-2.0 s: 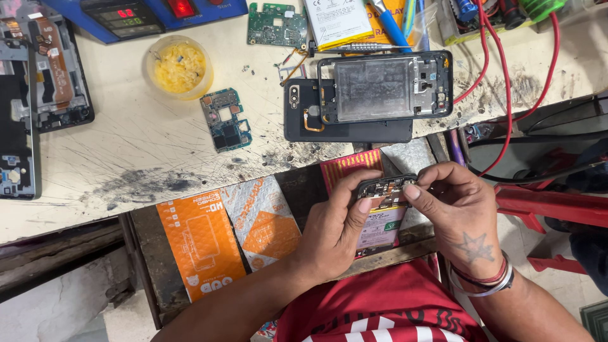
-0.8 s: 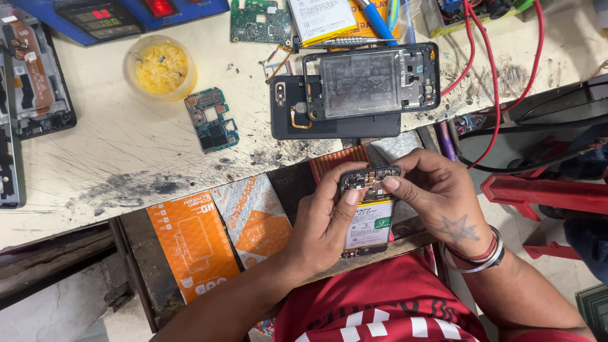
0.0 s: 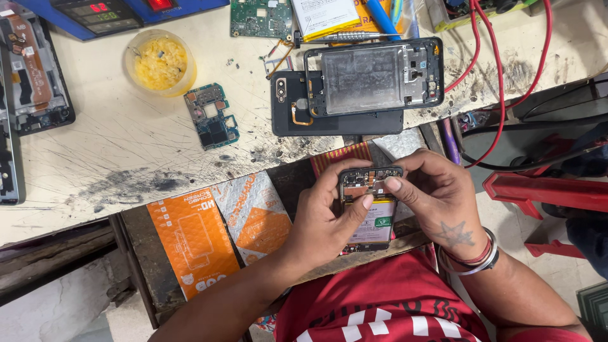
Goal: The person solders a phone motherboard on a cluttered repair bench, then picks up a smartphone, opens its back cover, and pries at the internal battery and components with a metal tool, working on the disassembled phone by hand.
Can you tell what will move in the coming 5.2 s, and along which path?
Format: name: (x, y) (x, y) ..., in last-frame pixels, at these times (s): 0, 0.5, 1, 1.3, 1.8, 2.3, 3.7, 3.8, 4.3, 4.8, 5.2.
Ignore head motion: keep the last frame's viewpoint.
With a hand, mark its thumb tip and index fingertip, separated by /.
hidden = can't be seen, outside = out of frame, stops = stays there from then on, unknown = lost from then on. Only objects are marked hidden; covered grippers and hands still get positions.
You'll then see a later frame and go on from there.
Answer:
opened smartphone with exposed battery and motherboard: (369, 209) (368, 210) (365, 206) (364, 204) (361, 202) (359, 200) (353, 203) stops
left hand: (372, 198)/(368, 169) (371, 197)/(367, 174) (365, 193)/(360, 166) (365, 191)/(358, 163) (361, 190)/(353, 161) (364, 188)/(349, 156) (360, 185)/(345, 162) (360, 184)/(345, 160) (360, 186)/(347, 163) (358, 186)/(344, 158) (353, 186)/(340, 155)
right hand: (391, 183)/(391, 174) (390, 184)/(391, 173) (380, 198)/(388, 158) (376, 188)/(386, 154) (369, 183)/(379, 151) (381, 193)/(386, 160) (374, 196)/(373, 179) (371, 196)/(371, 178) (373, 197)/(370, 179) (370, 212)/(369, 181) (366, 214)/(364, 175)

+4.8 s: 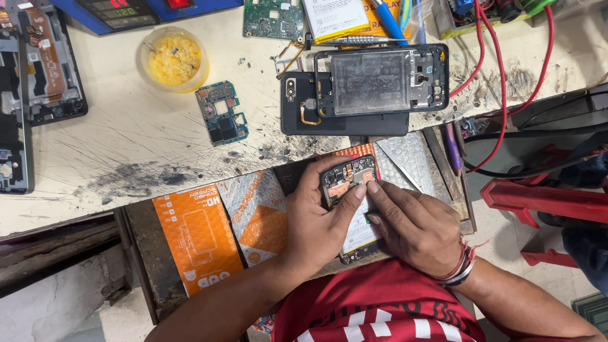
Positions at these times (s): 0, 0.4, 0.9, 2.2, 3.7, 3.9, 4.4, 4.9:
opened smartphone with exposed battery and motherboard: (355, 207) (352, 205) (351, 200) (385, 196) (438, 235) (441, 232) (417, 233) (588, 201)
left hand: (361, 187)/(348, 160) (356, 187)/(343, 156) (356, 185)/(347, 156) (368, 203)/(367, 146) (398, 187)/(419, 188) (415, 195)/(427, 193) (399, 220)/(407, 193) (358, 202)/(376, 173)
right hand: (371, 214)/(371, 183) (367, 216)/(367, 177) (367, 212)/(374, 179) (382, 241)/(398, 179) (446, 265)/(439, 213) (447, 265)/(440, 211) (430, 263)/(418, 210) (559, 249)/(577, 183)

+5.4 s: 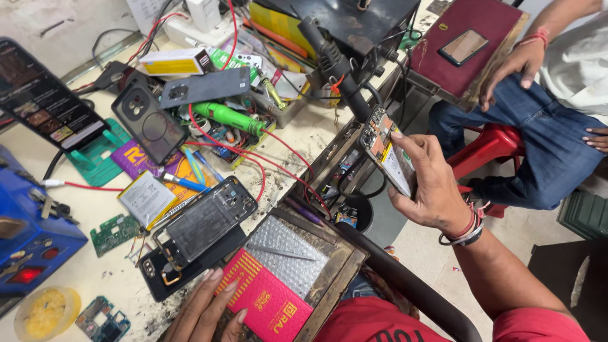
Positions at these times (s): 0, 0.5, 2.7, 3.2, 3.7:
opened smartphone with exposed battery and motherboard: (390, 152) (474, 116) hidden hidden hidden
left hand: (240, 312)/(229, 286) (242, 321)/(235, 303) (274, 300)/(273, 285) (271, 302)/(269, 285) (186, 302)/(166, 296)
right hand: (395, 191)/(398, 136) (468, 129)/(472, 95) unknown

